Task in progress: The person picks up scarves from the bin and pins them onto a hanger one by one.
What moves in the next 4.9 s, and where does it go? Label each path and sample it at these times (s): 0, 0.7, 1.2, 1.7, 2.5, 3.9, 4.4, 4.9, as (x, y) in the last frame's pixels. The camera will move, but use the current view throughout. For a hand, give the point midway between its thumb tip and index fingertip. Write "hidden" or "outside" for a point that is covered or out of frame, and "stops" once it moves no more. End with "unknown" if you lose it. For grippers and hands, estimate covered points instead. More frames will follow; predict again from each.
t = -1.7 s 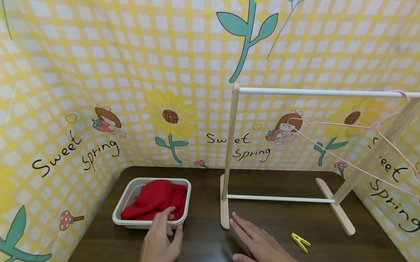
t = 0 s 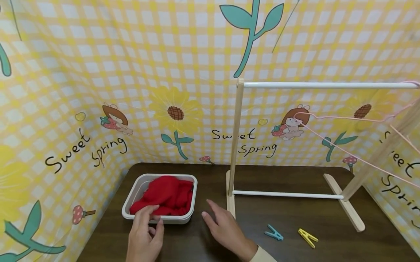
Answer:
left hand: (154, 213) (145, 212) (143, 211) (141, 212) (140, 212) (137, 195) (139, 189) (141, 187)
right hand: (198, 204) (193, 198) (191, 194) (186, 191) (184, 191) (185, 187) stops

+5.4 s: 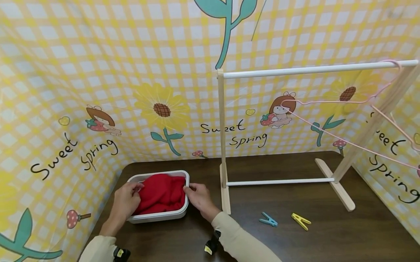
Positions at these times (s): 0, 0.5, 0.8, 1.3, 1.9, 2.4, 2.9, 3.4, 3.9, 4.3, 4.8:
white plastic bin: (157, 196) (156, 197) (154, 197) (153, 197) (153, 197) (153, 198) (152, 199) (151, 202) (150, 203) stops
left hand: (134, 189) (138, 186) (137, 186) (142, 188) (146, 190) (147, 191) (149, 191) (147, 200) (149, 199) (149, 204) (140, 205)

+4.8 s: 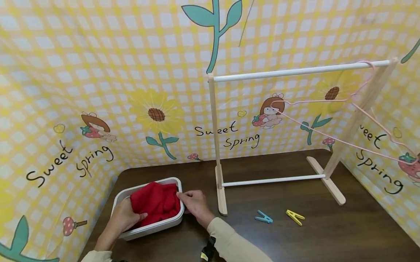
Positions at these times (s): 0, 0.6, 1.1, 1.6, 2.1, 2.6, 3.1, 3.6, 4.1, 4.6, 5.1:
red scarf: (155, 202) (152, 203) (151, 203) (151, 204) (151, 203) (149, 204) (147, 203) (144, 202) (141, 202) (139, 200) (139, 199)
left hand: (137, 209) (135, 210) (136, 209) (131, 212) (131, 208) (131, 204) (129, 202) (128, 199) (126, 196) (125, 193) (124, 192)

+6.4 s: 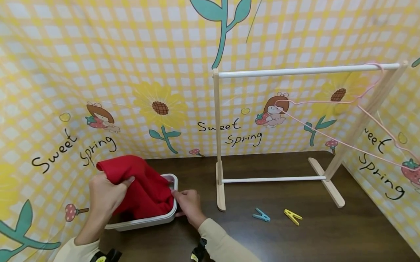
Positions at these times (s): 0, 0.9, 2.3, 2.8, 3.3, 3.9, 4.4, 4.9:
red scarf: (137, 187) (134, 184) (125, 184) (122, 183) (118, 183) (114, 182) stops
white plastic bin: (139, 203) (138, 201) (133, 203) (133, 204) (134, 204) (131, 206) (130, 208) (133, 212)
left hand: (125, 177) (120, 169) (108, 161) (104, 158) (101, 155) (96, 153) (94, 151) (93, 148)

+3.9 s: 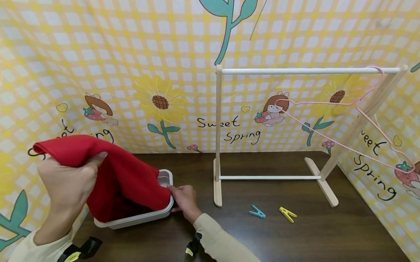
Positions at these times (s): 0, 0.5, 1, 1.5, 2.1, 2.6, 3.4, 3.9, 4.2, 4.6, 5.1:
red scarf: (113, 175) (111, 175) (114, 175) (112, 175) (109, 175) (117, 172) (126, 169) (135, 165) (135, 164) (139, 160) (138, 155)
white plastic bin: (135, 199) (132, 203) (137, 208) (138, 210) (137, 208) (133, 210) (127, 210) (132, 203) (147, 212) stops
left hand: (96, 146) (94, 144) (93, 141) (88, 142) (83, 138) (94, 137) (108, 131) (116, 129) (115, 128) (116, 122) (115, 114)
right hand: (162, 189) (162, 190) (162, 190) (163, 191) (160, 191) (166, 194) (171, 196) (170, 191) (173, 194) (179, 194) (188, 194)

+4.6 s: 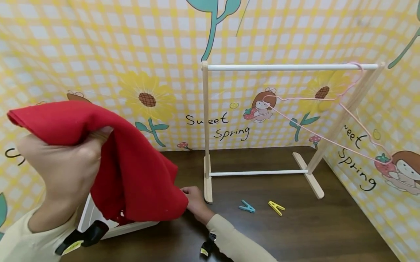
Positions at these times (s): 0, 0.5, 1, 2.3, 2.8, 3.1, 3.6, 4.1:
red scarf: (122, 159) (121, 153) (122, 150) (136, 141) (148, 143) (159, 151) (172, 155) (175, 157)
left hand: (97, 120) (95, 111) (99, 106) (117, 94) (130, 87) (141, 96) (156, 105) (164, 110)
right hand: (169, 193) (178, 192) (202, 185) (266, 158) (271, 159) (277, 157) (304, 147) (343, 136)

